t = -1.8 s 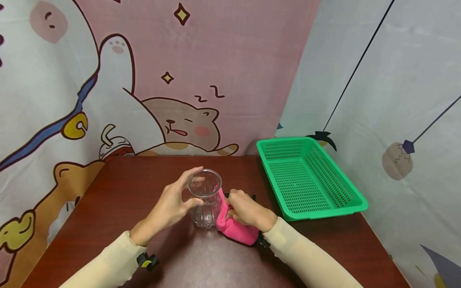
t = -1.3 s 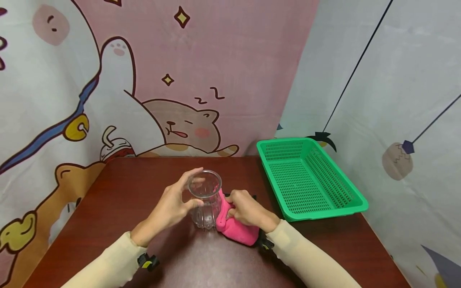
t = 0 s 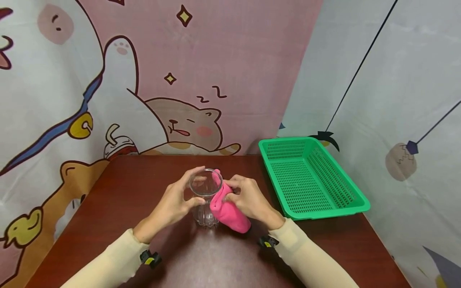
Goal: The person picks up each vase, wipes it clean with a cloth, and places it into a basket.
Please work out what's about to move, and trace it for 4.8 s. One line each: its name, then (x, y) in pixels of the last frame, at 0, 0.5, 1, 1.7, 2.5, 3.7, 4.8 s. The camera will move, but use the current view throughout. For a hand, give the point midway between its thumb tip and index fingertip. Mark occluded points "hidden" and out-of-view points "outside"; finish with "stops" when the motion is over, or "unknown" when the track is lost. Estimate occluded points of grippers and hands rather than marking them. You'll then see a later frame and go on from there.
pink cloth with black trim: (228, 210) (228, 205) (227, 205) (227, 209) (233, 219) (235, 223) (230, 211)
right hand: (227, 191) (229, 185) (227, 187) (225, 195) (229, 210) (229, 212) (225, 195)

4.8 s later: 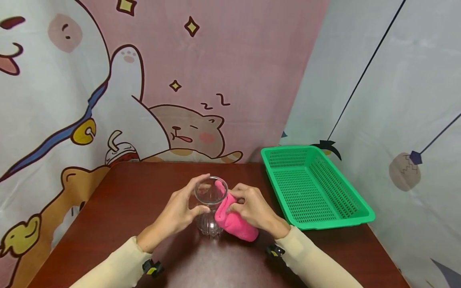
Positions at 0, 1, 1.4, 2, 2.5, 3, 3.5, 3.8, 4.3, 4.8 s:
pink cloth with black trim: (233, 219) (232, 212) (232, 212) (231, 216) (231, 219) (235, 225) (240, 231) (240, 231) (240, 230) (238, 225)
right hand: (229, 203) (231, 192) (230, 196) (230, 202) (229, 208) (232, 217) (235, 224) (237, 223) (233, 220) (232, 211)

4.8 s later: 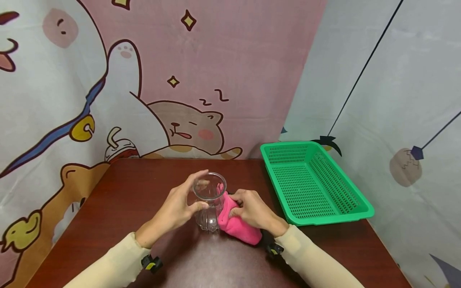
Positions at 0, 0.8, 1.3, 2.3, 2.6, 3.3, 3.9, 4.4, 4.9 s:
pink cloth with black trim: (236, 222) (232, 209) (232, 205) (230, 208) (230, 210) (233, 217) (237, 222) (240, 225) (239, 225)
right hand: (230, 207) (229, 191) (230, 186) (229, 194) (228, 197) (230, 203) (233, 213) (237, 218) (237, 219)

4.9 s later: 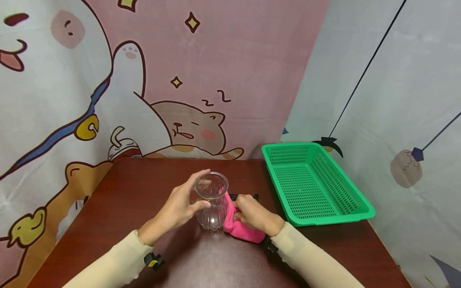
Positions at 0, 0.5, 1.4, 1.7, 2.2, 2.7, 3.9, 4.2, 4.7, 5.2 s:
pink cloth with black trim: (241, 225) (240, 224) (237, 219) (235, 217) (233, 210) (233, 204) (235, 202) (236, 202) (240, 198) (244, 192)
right hand: (238, 218) (237, 215) (233, 205) (231, 201) (231, 195) (233, 187) (236, 183) (237, 183) (243, 180) (248, 176)

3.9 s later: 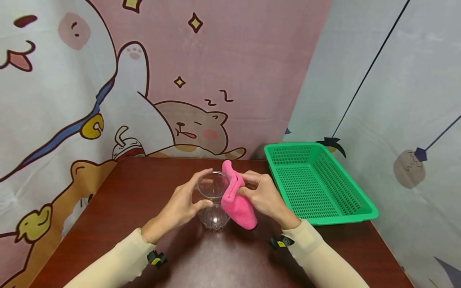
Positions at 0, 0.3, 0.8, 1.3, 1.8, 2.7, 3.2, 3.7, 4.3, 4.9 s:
pink cloth with black trim: (236, 201) (237, 201) (241, 197) (245, 191) (252, 193) (243, 210) (246, 208) (245, 208) (237, 202) (239, 197)
right hand: (238, 182) (239, 182) (245, 179) (250, 175) (255, 179) (240, 200) (238, 203) (250, 199) (242, 186) (233, 197)

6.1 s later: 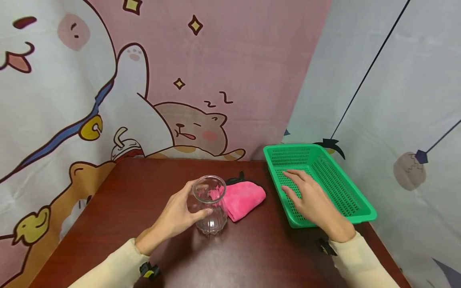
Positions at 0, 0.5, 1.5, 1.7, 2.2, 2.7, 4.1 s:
clear ribbed vase: (210, 206) (211, 206) (211, 206) (212, 207) (216, 202) (232, 188) (298, 164)
left hand: (214, 196) (214, 196) (217, 200) (218, 201) (223, 198) (238, 182) (304, 154)
right hand: (289, 181) (333, 180) (345, 185) (345, 184) unknown

